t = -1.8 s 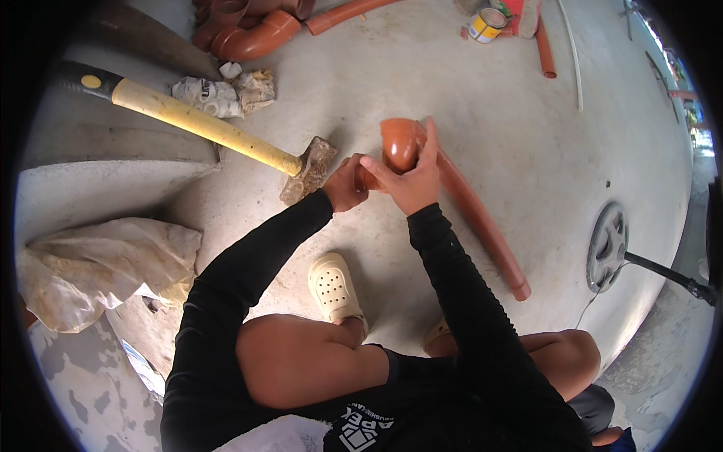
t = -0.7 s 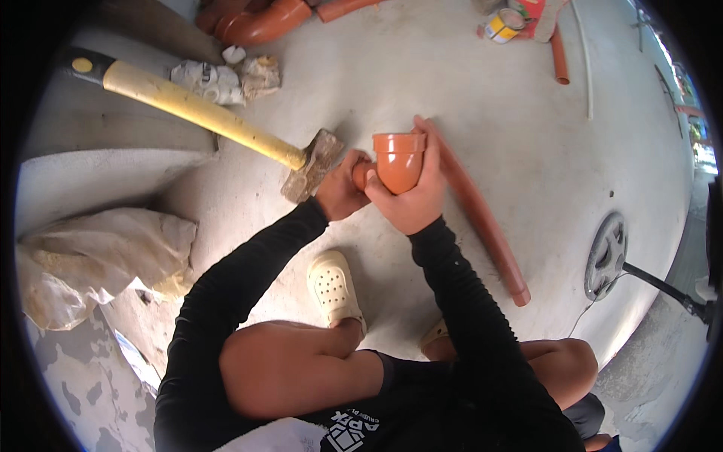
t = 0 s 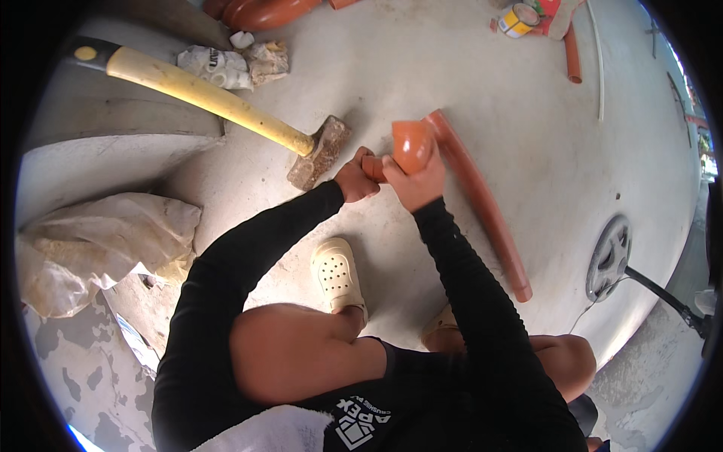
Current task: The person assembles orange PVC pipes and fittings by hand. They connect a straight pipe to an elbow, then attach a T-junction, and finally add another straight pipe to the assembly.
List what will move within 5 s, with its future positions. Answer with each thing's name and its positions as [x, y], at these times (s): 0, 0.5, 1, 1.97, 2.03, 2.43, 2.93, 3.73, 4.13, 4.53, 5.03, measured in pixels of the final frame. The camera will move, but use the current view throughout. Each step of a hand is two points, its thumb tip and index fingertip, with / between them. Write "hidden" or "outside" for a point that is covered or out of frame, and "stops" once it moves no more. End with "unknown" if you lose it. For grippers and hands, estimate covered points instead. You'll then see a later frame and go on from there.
orange PVC elbow and T-junction assembly: [406, 155] [406, 143] [414, 122] [413, 129] [413, 128] [415, 148] [413, 160] [443, 154] [441, 152] [435, 155] [442, 153]
left hand: [378, 186]/[369, 161] [374, 181]/[373, 151] [387, 144]/[372, 120] [380, 156]/[375, 127] [382, 158]/[376, 127] [389, 140]/[379, 149] [384, 164]/[378, 173] [355, 111]/[374, 130] [359, 105]/[372, 122] [359, 105]/[371, 122] [354, 104]/[366, 118]
right hand: [379, 158]/[405, 131] [393, 136]/[401, 124] [424, 71]/[417, 85] [445, 84]/[420, 84] [449, 84]/[422, 85] [397, 135]/[434, 112] [391, 166]/[428, 129] [438, 137]/[476, 115] [435, 134]/[474, 114] [424, 136]/[464, 116] [432, 140]/[476, 119]

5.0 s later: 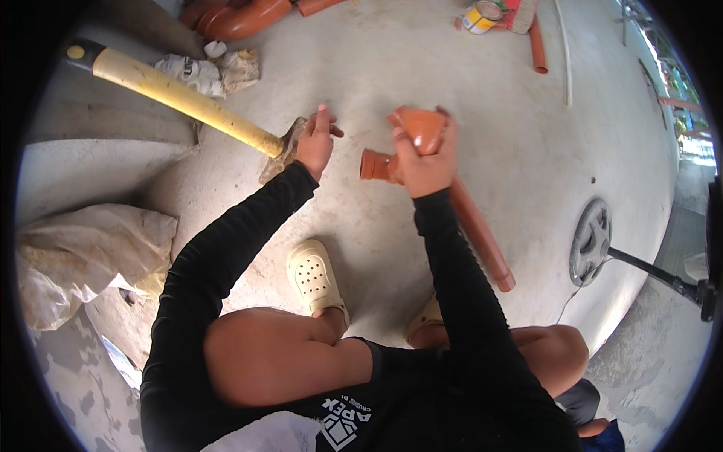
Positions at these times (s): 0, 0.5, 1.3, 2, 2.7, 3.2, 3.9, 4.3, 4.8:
orange PVC elbow and T-junction assembly: [409, 144] [405, 146] [387, 172] [392, 156] [379, 129] [380, 133] [383, 148] [369, 142] [339, 119]
straight orange PVC pipe: [463, 205] [463, 205] [463, 205] [463, 205] [463, 205] [463, 205] [463, 205] [460, 196] [478, 163]
left hand: [322, 105]/[334, 119] [360, 138]/[358, 150] [352, 161]/[353, 190] [354, 150]/[356, 160] [340, 117]/[351, 120] [343, 116]/[350, 121] [396, 170]/[378, 132] [385, 161]/[354, 132] [336, 75]/[352, 94]
right hand: [398, 131]/[441, 108] [391, 133]/[434, 113] [413, 110]/[398, 119] [400, 125]/[400, 116] [369, 183]/[388, 144] [367, 184]/[393, 143] [419, 158]/[430, 149] [437, 194]/[457, 173] [452, 168]/[472, 146]

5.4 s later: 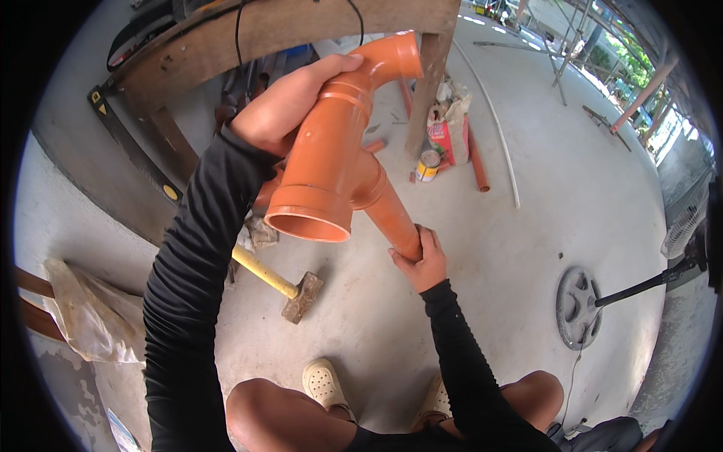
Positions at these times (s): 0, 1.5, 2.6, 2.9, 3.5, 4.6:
orange PVC elbow and T-junction assembly: [336, 130] [392, 294] [386, 309] [382, 307] [372, 307] [368, 345]
straight orange PVC pipe: [403, 235] [525, 231] [525, 243] [521, 240] [518, 251] [524, 271]
left hand: [358, 57]/[365, 90] [403, 261]/[387, 262] [398, 280]/[386, 278] [394, 274]/[384, 274] [386, 276]/[376, 276] [413, 284]/[393, 291]
right hand: [394, 250]/[414, 225] [504, 238]/[503, 211] [503, 241]/[497, 216] [501, 241]/[495, 215] [494, 255]/[486, 227] [484, 259]/[468, 235]

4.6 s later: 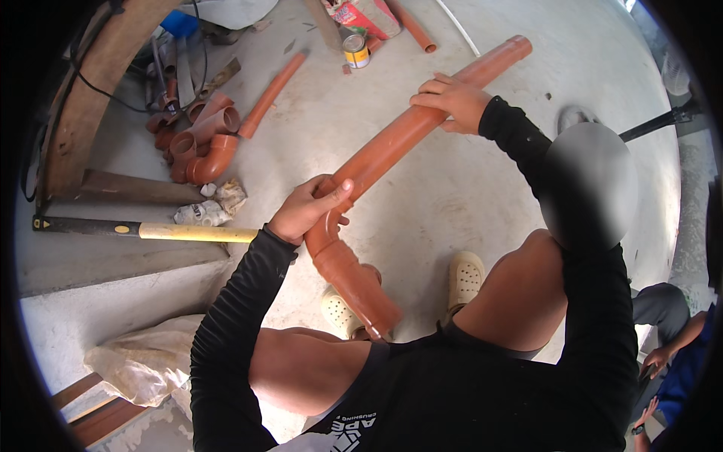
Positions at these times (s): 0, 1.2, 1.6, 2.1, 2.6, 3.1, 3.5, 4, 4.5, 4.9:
orange PVC elbow and T-junction assembly: [338, 264] [328, 280] [335, 269] [305, 268] outside outside outside outside [326, 11] [357, 9]
straight orange PVC pipe: [429, 113] [394, 112] [394, 110] [465, 64] [384, 93] [376, 104] [373, 117] [377, 117] [379, 128] [395, 128]
left hand: [351, 181]/[347, 195] [341, 191]/[315, 194] [346, 202]/[338, 209] [276, 203]/[284, 207] unknown
right hand: [445, 119]/[411, 100] [389, 118]/[366, 101] [381, 122]/[368, 115] [450, 78]/[454, 47] [358, 105]/[365, 67] [353, 121]/[359, 94] [352, 132]/[358, 109] [414, 37]/[393, 17] unknown

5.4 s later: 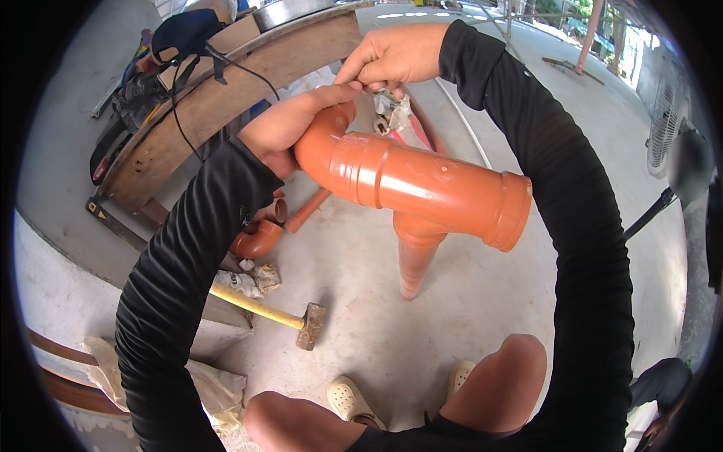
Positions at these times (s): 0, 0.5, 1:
orange PVC elbow and T-junction assembly: [404, 182] [393, 171] [352, 155]
left hand: [361, 80]/[353, 110] [349, 76]/[336, 108] [320, 80]/[322, 95]
right hand: [362, 81]/[340, 96] [415, 116]/[390, 132] [488, 94]/[450, 90]

